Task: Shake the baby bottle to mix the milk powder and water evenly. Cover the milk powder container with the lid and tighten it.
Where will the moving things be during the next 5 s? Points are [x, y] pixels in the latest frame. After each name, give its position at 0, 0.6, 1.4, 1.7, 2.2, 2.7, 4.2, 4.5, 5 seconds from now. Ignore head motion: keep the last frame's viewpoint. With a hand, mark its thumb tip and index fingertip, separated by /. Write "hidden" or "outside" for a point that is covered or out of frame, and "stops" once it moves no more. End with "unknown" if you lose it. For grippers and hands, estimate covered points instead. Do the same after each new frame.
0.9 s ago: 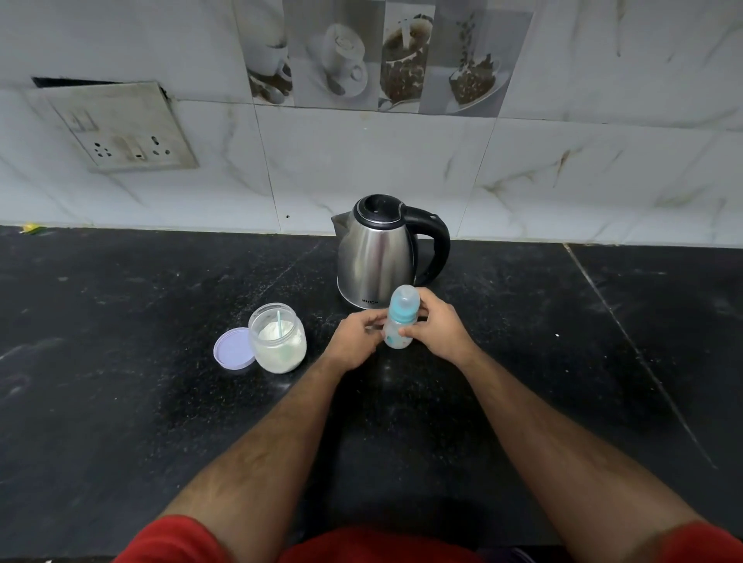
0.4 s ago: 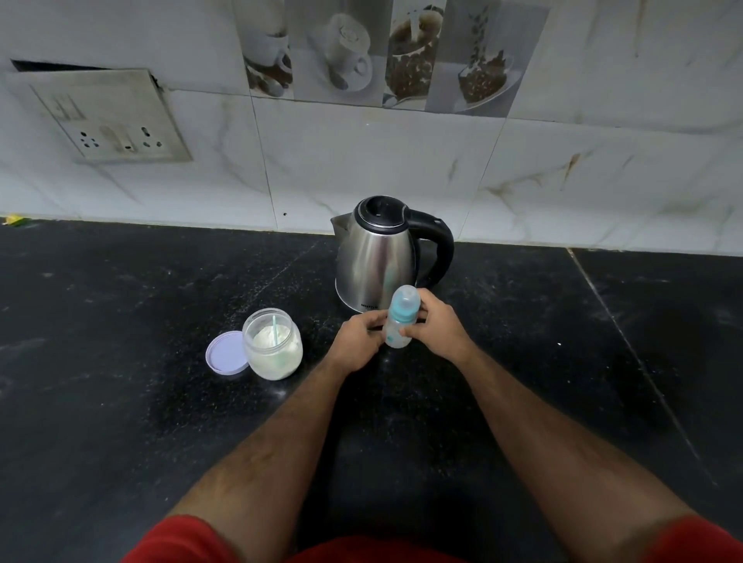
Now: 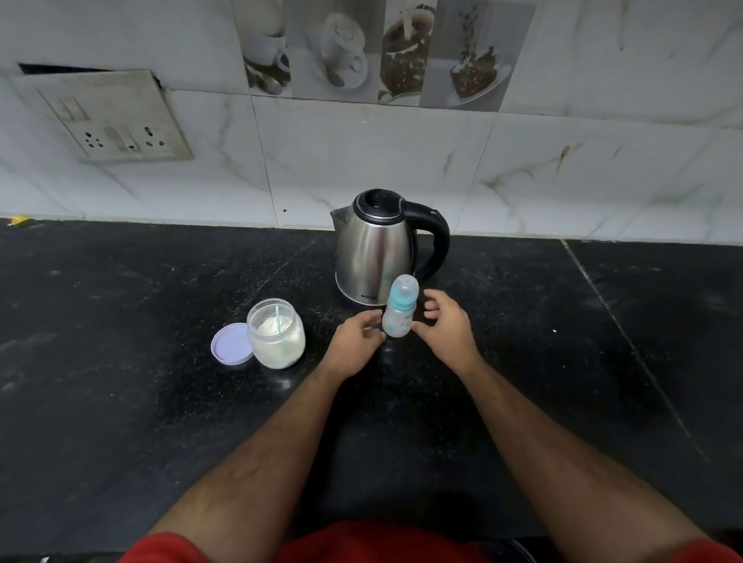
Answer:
clear milk powder jar: [276, 334] [276, 334] [276, 333] [284, 335] [324, 322] [331, 330] [315, 338] [309, 330] [312, 337]
lavender jar lid: [232, 345] [232, 345] [232, 345] [232, 345] [232, 345] [247, 340] [320, 288] [323, 290] [318, 286]
left hand: [383, 336]/[382, 312] [297, 392]/[301, 375] [277, 359]/[268, 308] [290, 356]/[278, 312] [302, 317]/[293, 296] [257, 361]/[239, 316] [334, 268]/[344, 277] [339, 275]/[337, 280] [296, 289]/[306, 264]
right hand: [412, 328]/[426, 294] [330, 384]/[333, 376] [310, 364]/[302, 328] [299, 381]/[305, 324] [293, 357]/[339, 306] [303, 367]/[343, 315] [288, 364]/[331, 307] [272, 363]/[329, 302] [293, 364]/[318, 315]

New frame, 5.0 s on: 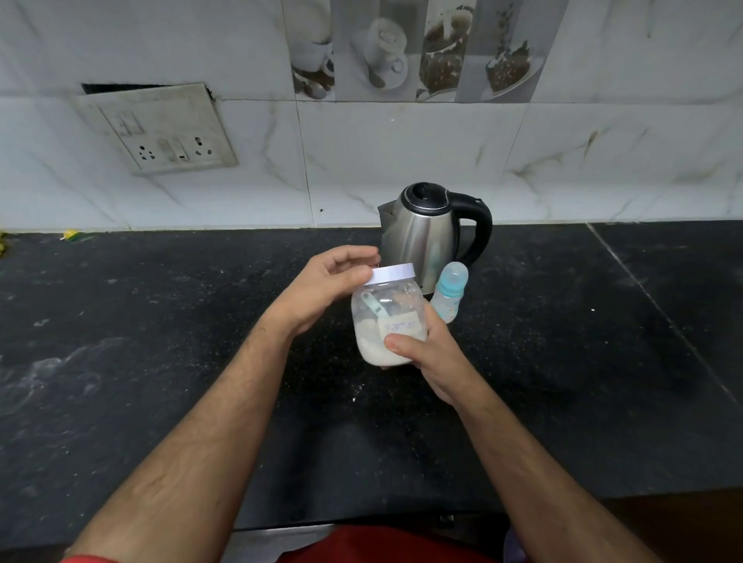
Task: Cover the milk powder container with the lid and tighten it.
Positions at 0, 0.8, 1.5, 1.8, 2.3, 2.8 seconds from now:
clear milk powder jar: [389, 320] [391, 323] [396, 345] [395, 359] [395, 313] [393, 304]
lavender jar lid: [387, 274] [394, 274] [391, 307] [396, 332] [397, 291] [394, 282]
left hand: [376, 276]/[377, 254] [417, 276]/[401, 262] [376, 322]/[382, 312] [393, 366]/[383, 327] [397, 324]/[384, 288] [394, 314]/[380, 281]
right hand: [381, 344]/[387, 301] [369, 347]/[399, 290] [378, 372]/[408, 316] [385, 385]/[407, 332] [382, 333]/[408, 294] [384, 324]/[407, 287]

